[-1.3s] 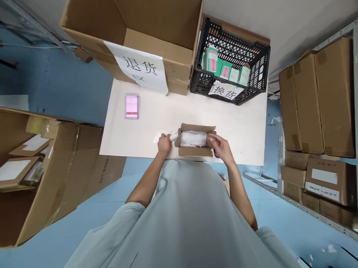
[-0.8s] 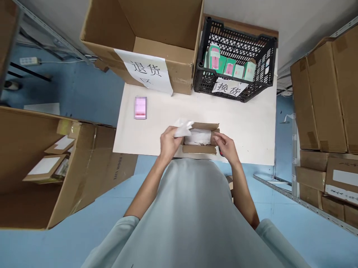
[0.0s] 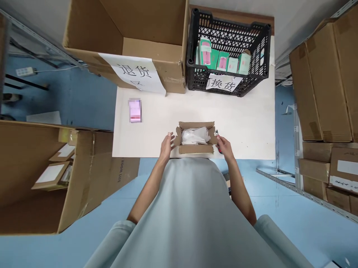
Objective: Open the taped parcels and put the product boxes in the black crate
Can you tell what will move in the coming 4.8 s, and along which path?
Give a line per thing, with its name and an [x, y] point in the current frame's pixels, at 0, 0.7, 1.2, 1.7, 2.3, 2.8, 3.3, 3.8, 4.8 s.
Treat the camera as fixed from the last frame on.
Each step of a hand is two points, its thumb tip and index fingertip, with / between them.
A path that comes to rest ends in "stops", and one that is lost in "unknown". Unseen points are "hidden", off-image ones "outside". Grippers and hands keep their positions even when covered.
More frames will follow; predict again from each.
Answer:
opened small cardboard box: [196, 138] [198, 148] [207, 194] [208, 255] [215, 252] [215, 252] hidden hidden hidden
crumpled white packing paper: [194, 136] [199, 144] [213, 195] [216, 261] hidden hidden hidden hidden hidden
long taped parcel with white labels: hidden hidden hidden hidden hidden hidden hidden outside [46, 170]
left hand: [170, 133]/[172, 132] [181, 134]/[186, 134] [212, 179]/[211, 175] [227, 267]/[225, 248] [246, 256]/[236, 246] [223, 187]/[216, 177] [123, 194]/[136, 182] [19, 224]/[51, 205] [67, 179]/[71, 178]
right hand: [217, 136]/[214, 137] [213, 159]/[213, 152] [212, 223]/[214, 212] outside outside [246, 204]/[239, 194] [178, 180]/[183, 171] [69, 187]/[90, 175] [69, 159]/[77, 154]

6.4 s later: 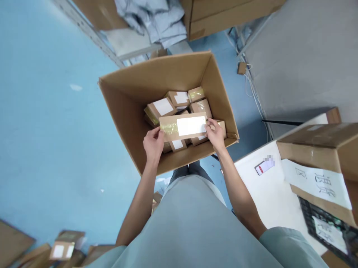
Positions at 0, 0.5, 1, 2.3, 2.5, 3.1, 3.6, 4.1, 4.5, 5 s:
long taped parcel with white labels: [183, 127] [272, 183] [269, 208] [262, 208] stops
taped cardboard parcel with white labels: [162, 109] [162, 109] [162, 109] [161, 109] [162, 111] [166, 115] [195, 132] [287, 204] [306, 256] [275, 232]
left hand: [161, 131]/[162, 128] [245, 172]/[242, 170] [273, 233]/[262, 227] [160, 127]/[158, 123] unknown
right hand: [203, 124]/[205, 118] [301, 192]/[291, 182] [284, 203]/[281, 197] [178, 138]/[178, 136] [164, 133]/[165, 131] [162, 128]/[163, 126] [191, 158]/[191, 147] [280, 238]/[276, 223] outside/[281, 262] [266, 241]/[261, 230]

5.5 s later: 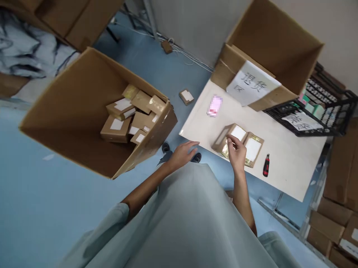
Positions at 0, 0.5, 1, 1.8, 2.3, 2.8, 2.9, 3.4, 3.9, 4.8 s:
long taped parcel with white labels: [230, 140] [230, 140] [230, 140] [230, 140] [230, 140] [230, 140] [230, 140] [238, 145] [262, 138] [272, 129]
taped cardboard parcel with white labels: [252, 150] [252, 150] [252, 150] [252, 150] [252, 150] [252, 150] [252, 150] [252, 150] [283, 149] [293, 138]
stout taped parcel with white labels: [157, 106] [157, 106] [157, 106] [148, 111] [122, 98] [196, 123] [208, 128] [223, 136] [250, 128] [259, 124]
left hand: [196, 148]/[200, 144] [129, 134]/[134, 130] [151, 112]/[150, 114] [146, 116]/[146, 117] [109, 108]/[117, 109] [178, 136]/[182, 127] [194, 140]/[195, 131] [220, 147]/[216, 136] [242, 137]/[242, 127] unknown
right hand: [228, 139]/[225, 135] [136, 119]/[141, 119] [142, 110]/[146, 112] [139, 111]/[147, 111] [121, 102]/[132, 106] [194, 146]/[197, 141] [206, 150]/[206, 144] [233, 163]/[236, 154] [259, 155]/[258, 149] [272, 148]/[268, 140]

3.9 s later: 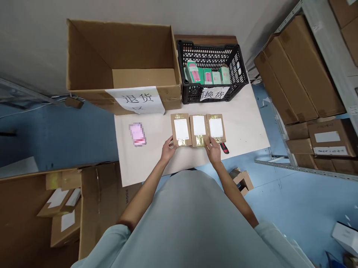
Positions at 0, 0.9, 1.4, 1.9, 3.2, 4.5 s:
long taped parcel with white labels: [199, 130] [201, 115] [204, 114] stops
taped cardboard parcel with white labels: [216, 128] [219, 111] [217, 110] [225, 117] [176, 163] [178, 161]
stout taped parcel with white labels: [181, 130] [185, 122] [187, 117] stops
right hand: [206, 145]/[203, 140] [214, 130]/[206, 125] [212, 103]/[210, 98] [225, 107]/[221, 103] [189, 168]/[191, 160] [193, 168]/[193, 166]

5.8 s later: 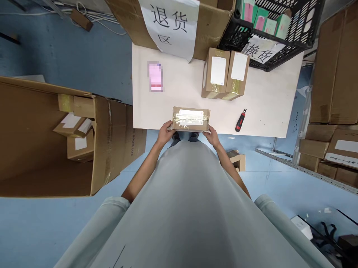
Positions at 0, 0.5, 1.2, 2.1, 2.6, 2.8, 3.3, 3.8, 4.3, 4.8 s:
taped cardboard parcel with white labels: [191, 120] [195, 122] [193, 119] [192, 122] [205, 119] [219, 117] [218, 117] [198, 115] [185, 114] [202, 117]
left hand: [177, 129]/[176, 121] [177, 121]/[177, 117] [178, 133]/[179, 126] [175, 128]/[174, 121] [204, 132]/[203, 121] [224, 133]/[223, 121] [220, 122]/[216, 117] [182, 115]/[179, 116] [171, 116]/[167, 118] [187, 122]/[185, 124]
right hand: [200, 130]/[202, 122] [209, 119]/[207, 123] [201, 133]/[202, 130] [206, 126]/[210, 123] [220, 122]/[217, 125] unknown

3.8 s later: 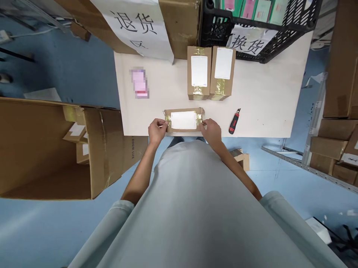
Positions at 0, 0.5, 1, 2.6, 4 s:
long taped parcel with white labels: [223, 72] [223, 72] [223, 72] [223, 73] [250, 73]
taped cardboard parcel with white labels: [184, 121] [170, 120] [188, 122] [183, 122] [183, 122]
stout taped parcel with white labels: [199, 72] [199, 72] [199, 72] [197, 73] [226, 74]
red and black utility knife: [234, 121] [234, 121] [234, 121] [234, 121] [222, 125]
left hand: [167, 123]/[165, 123] [157, 123]/[154, 125] [172, 128]/[172, 130] [193, 89]/[184, 81] [164, 120]/[161, 111]
right hand: [200, 123]/[200, 126] [161, 126]/[161, 126] [206, 122]/[206, 125] [223, 92]/[227, 83] [220, 124]/[219, 123]

